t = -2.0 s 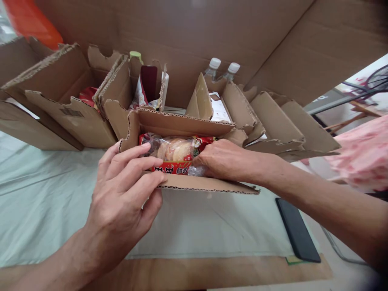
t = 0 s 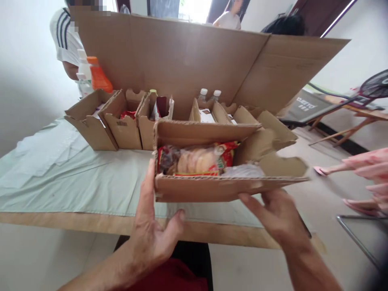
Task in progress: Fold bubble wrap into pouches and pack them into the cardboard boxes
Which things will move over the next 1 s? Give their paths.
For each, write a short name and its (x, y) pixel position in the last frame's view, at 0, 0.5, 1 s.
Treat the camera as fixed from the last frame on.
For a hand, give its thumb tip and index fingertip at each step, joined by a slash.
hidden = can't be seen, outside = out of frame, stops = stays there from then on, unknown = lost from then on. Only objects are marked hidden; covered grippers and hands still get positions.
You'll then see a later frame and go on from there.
open cardboard box with red snack packet: (218, 164) (191, 170) (204, 165)
folded bubble wrap pouch: (244, 171) (211, 182) hidden
left hand: (178, 206)/(151, 165) (161, 175)/(149, 156) (181, 174)/(160, 154)
right hand: (240, 192)/(239, 180) (225, 199)/(223, 180) (221, 182)/(216, 174)

